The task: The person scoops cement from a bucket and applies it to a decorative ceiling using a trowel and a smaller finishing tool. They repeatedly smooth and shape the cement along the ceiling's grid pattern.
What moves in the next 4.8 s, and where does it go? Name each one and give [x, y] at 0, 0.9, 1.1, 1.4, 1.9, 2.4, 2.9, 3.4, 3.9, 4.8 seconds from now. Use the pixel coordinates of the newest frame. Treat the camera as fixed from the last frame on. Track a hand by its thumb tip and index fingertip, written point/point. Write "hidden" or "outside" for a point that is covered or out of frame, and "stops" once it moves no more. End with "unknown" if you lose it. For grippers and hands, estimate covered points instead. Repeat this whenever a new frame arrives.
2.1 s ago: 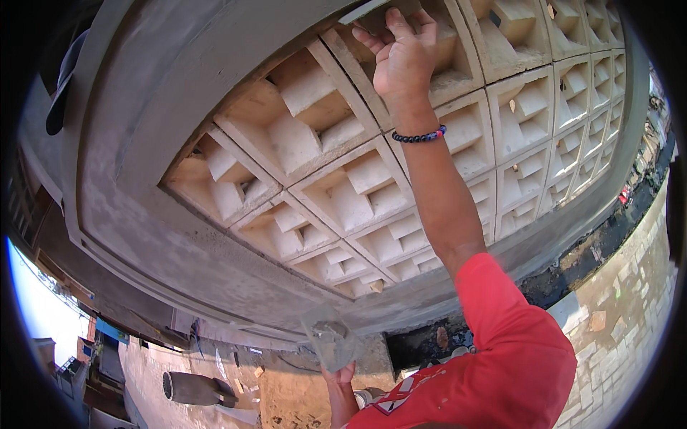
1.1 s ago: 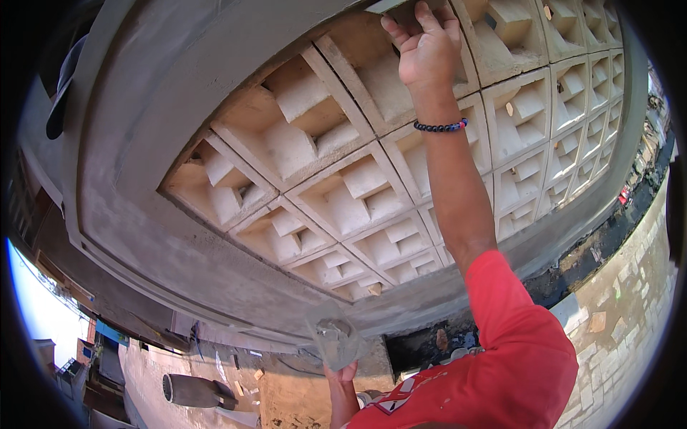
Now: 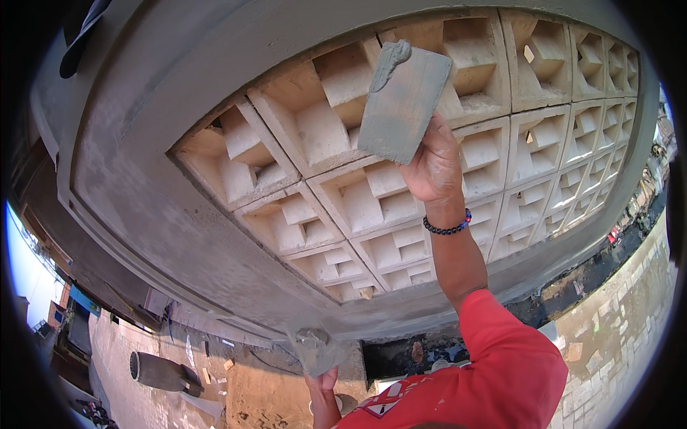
small wooden-handled finishing trowel: [405, 102] [504, 21] [489, 5] [276, 66] outside [312, 36] [238, 56] outside [178, 179] outside
large rectangular cement float: [316, 345] [322, 334] [321, 334] [325, 331] [313, 336] [316, 334] [311, 336] [303, 341] [300, 342] [316, 332]
left hand: [307, 355]/[312, 343] [312, 344]/[318, 331] [312, 344]/[318, 332] [315, 340]/[320, 328] [306, 345]/[311, 333] [303, 345]/[311, 333] [298, 347]/[305, 336] [292, 350]/[298, 338] [287, 350]/[294, 339] [305, 338]/[314, 328]
right hand: [417, 110]/[405, 86] [500, 21]/[510, 5] outside [311, 73]/[306, 45] outside [331, 45]/[335, 19] [253, 63]/[254, 41] [346, 2]/outside [193, 172]/[189, 148] outside

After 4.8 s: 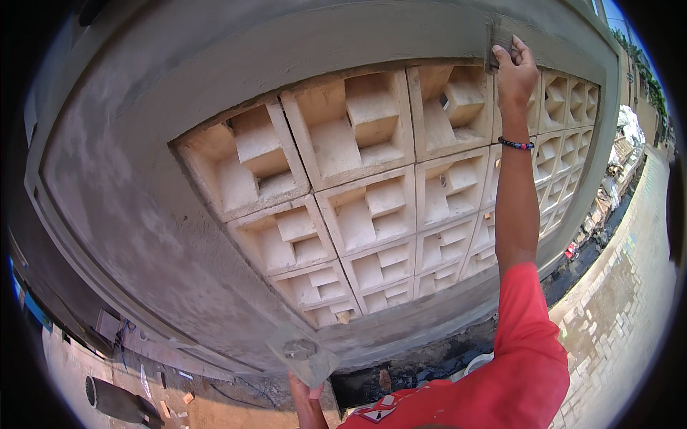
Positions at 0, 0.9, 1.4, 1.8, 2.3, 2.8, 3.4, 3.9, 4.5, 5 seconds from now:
small wooden-handled finishing trowel: [500, 45] [487, 41] [531, 51] [460, 38] [192, 178] [360, 114] [307, 311] [290, 331] [300, 339] [300, 339]
large rectangular cement float: [304, 355] [325, 352] [328, 353] [332, 350] [305, 370] [298, 363] [298, 351] [317, 357] stops
left hand: [293, 362]/[302, 351] [317, 358]/[323, 346] [320, 361]/[325, 348] [325, 361]/[326, 347] [294, 382]/[301, 367] [291, 373]/[292, 357] [291, 366]/[291, 342] [304, 368]/[309, 340] [293, 370]/[307, 342] [305, 364]/[306, 342]
right hand: [496, 49]/[506, 39] [496, 45]/[503, 34] [528, 51]/[537, 46] [463, 41]/[473, 29] [222, 169]/[211, 144] [380, 118]/[368, 96] [309, 303]/[298, 286] [292, 322]/[281, 314] [305, 246]/[291, 232] [316, 78]/[293, 69]

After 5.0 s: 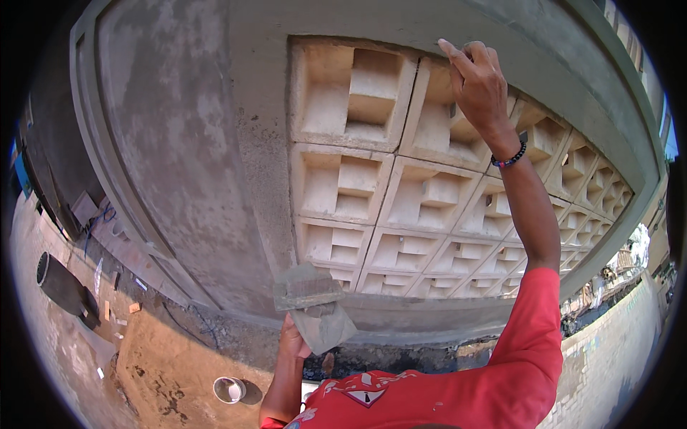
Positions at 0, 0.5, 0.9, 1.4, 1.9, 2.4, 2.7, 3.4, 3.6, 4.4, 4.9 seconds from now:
small wooden-handled finishing trowel: [307, 290] [309, 286] [309, 284] [308, 284] [308, 285] [310, 285] [311, 284] [311, 286] [309, 290] [309, 289] [329, 302]
large rectangular cement float: [319, 315] [321, 312] [321, 311] [320, 311] [321, 311] [323, 311] [324, 310] [327, 313] [324, 317] [325, 314] [347, 324]
left hand: [304, 318]/[309, 295] [306, 315]/[311, 292] [307, 312]/[310, 290] [308, 313]/[311, 291] [307, 314]/[311, 293] [307, 311]/[313, 292] [305, 311]/[314, 293] [305, 316]/[316, 294] [304, 318]/[314, 298] [309, 320]/[313, 296] [331, 325]/[337, 301]
right hand: [457, 63]/[444, 45] [454, 65]/[439, 45] [458, 61]/[446, 42] [456, 64]/[442, 46] [454, 61]/[444, 45] [450, 60]/[445, 50] [450, 57]/[449, 51] [452, 58]/[451, 53] [453, 62]/[452, 57] [403, 286]/[380, 277] [347, 299]/[324, 279]

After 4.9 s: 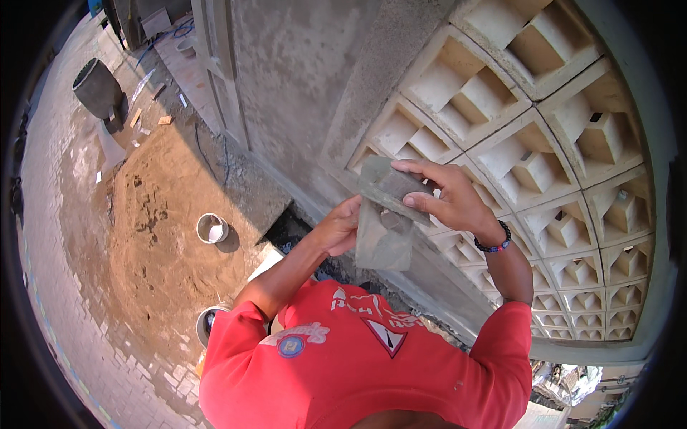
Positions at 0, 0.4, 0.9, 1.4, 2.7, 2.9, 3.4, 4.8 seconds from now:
small wooden-handled finishing trowel: [393, 190] [438, 217] [433, 227] [498, 215] [634, 68] outside [634, 77] [665, 181]
large rectangular cement float: [384, 225] [383, 206] [396, 207] [371, 184] [342, 176] [346, 173] [324, 166] [312, 161]
left hand: [371, 215]/[388, 196] [366, 207]/[388, 192] [385, 208]/[399, 190] [354, 183]/[367, 178] [324, 176]/[339, 169] [326, 172]/[341, 166] [306, 166]/[322, 162] [298, 161]/[314, 158]
right hand: [413, 199]/[403, 164] [455, 220]/[442, 193] [446, 229]/[434, 206] [520, 221]/[502, 189] unknown

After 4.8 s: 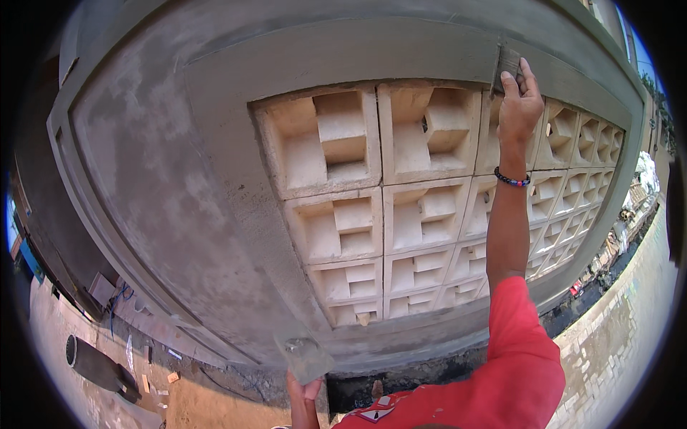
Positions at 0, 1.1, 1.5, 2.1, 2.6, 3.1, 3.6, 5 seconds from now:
small wooden-handled finishing trowel: [507, 71] [374, 68] [520, 64] [291, 72] [497, 64] [227, 72] [240, 58] [242, 192]
large rectangular cement float: [303, 352] [334, 338] [324, 347] [321, 353] [313, 356] [302, 367] [297, 371] [311, 368]
left hand: [294, 360]/[303, 349] [321, 345]/[330, 334] [317, 354]/[323, 344] [307, 362]/[315, 351] [299, 366]/[310, 353] [292, 377]/[297, 364] [284, 383]/[293, 368] [301, 378]/[306, 362]
right hand: [502, 72]/[515, 58] [392, 93]/[395, 63] [520, 70]/[531, 59] [307, 92]/[309, 60] [490, 67]/[506, 57] [236, 79]/[238, 48] [243, 54]/[239, 39] [262, 173]/[236, 166]

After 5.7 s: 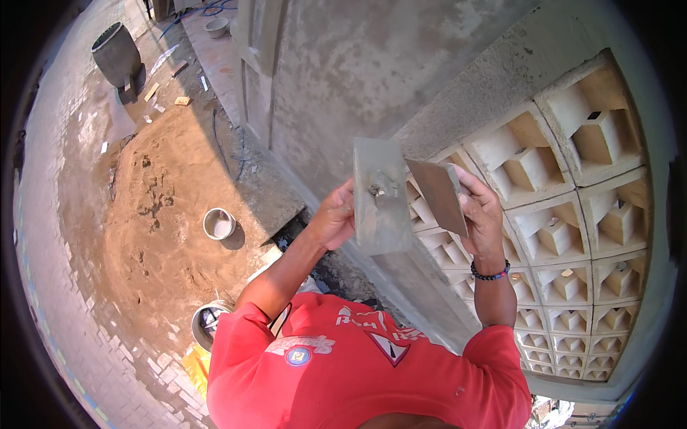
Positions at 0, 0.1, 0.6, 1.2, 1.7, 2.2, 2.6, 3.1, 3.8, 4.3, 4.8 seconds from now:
small wooden-handled finishing trowel: [438, 196] [435, 207] [423, 223] [481, 220] [609, 33] [576, 52] [600, 22] hidden [524, 74] [522, 66] [565, 15]
large rectangular cement float: [381, 195] [382, 199] [395, 215] [391, 190] [386, 206] [378, 204] [381, 207] [383, 207] [378, 204] [378, 204] [381, 208]
left hand: [359, 202]/[377, 174] [362, 203]/[380, 180] [382, 213]/[395, 198] [379, 192]/[388, 180] [374, 209]/[382, 195] [364, 205]/[374, 191] [366, 207]/[376, 195] [369, 210]/[377, 195] [362, 204]/[372, 191] [365, 204]/[374, 192] [366, 208]/[376, 197]
right hand: [460, 199]/[449, 169] [457, 210]/[446, 179] [440, 228]/[428, 204] [509, 223]/[489, 191] unknown

